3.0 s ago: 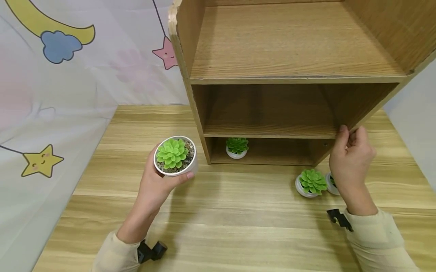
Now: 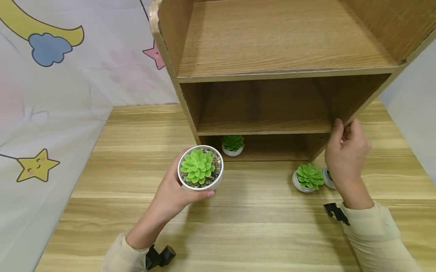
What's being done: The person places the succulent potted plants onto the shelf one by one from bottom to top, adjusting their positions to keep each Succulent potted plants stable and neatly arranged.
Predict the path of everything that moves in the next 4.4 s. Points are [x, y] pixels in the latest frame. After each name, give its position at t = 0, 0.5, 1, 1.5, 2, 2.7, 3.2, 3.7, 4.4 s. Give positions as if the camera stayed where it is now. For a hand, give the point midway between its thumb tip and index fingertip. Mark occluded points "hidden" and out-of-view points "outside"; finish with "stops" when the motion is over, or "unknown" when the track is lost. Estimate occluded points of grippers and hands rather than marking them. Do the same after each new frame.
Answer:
large white pot with green succulent and pebbles: [200, 168] [207, 170] [217, 173] [224, 172] [230, 172] [239, 172] [250, 169] [259, 167] [267, 162]
left hand: [203, 170] [208, 173] [218, 175] [224, 175] [227, 174] [236, 173] [247, 172] [255, 169] [263, 164]

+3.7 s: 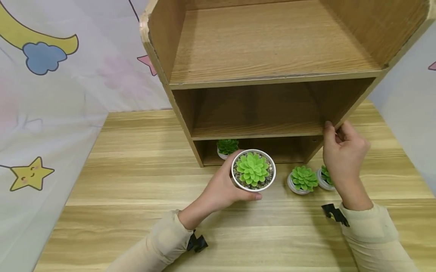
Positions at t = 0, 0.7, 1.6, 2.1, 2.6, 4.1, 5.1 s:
large white pot with green succulent and pebbles: [253, 170] [261, 165] [268, 162] [270, 160] [270, 160] [274, 150] [276, 147]
left hand: [250, 172] [258, 167] [264, 165] [265, 164] [265, 163] [272, 153] [273, 149]

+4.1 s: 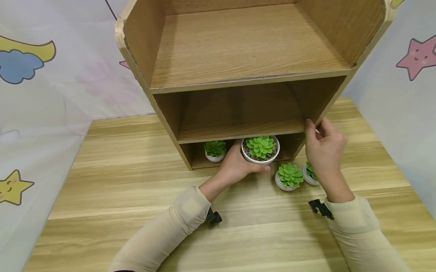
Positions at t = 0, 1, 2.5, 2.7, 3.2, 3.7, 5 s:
large white pot with green succulent and pebbles: [260, 149] [262, 146] [266, 143] [267, 143] [270, 142] stops
left hand: [258, 152] [259, 147] [264, 142] [265, 141] [267, 140] stops

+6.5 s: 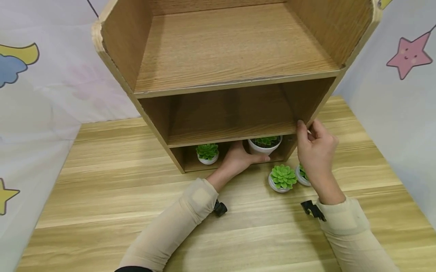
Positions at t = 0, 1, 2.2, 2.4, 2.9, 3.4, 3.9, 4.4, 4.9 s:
left hand: [254, 141] [251, 139] [247, 145] [249, 148] [250, 151] [251, 159] [257, 169] [262, 174] [266, 174]

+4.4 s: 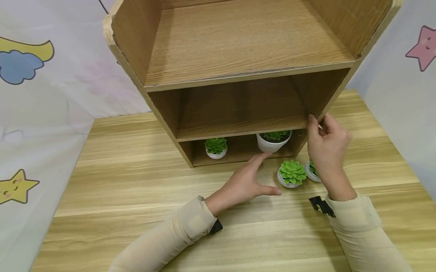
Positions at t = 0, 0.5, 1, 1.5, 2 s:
left hand: [271, 170] [275, 170] [279, 170] [281, 171] [283, 172]

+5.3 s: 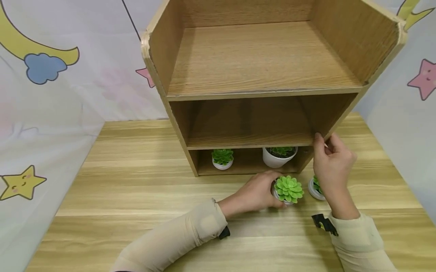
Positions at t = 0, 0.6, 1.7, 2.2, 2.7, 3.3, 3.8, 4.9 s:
small white pot with green succulent: [287, 190] [280, 188] [274, 184] [269, 180] [267, 177] [262, 173] [256, 167] [243, 152]
left hand: [280, 189] [275, 187] [267, 184] [262, 182] [259, 178] [255, 174] [251, 171] [238, 157]

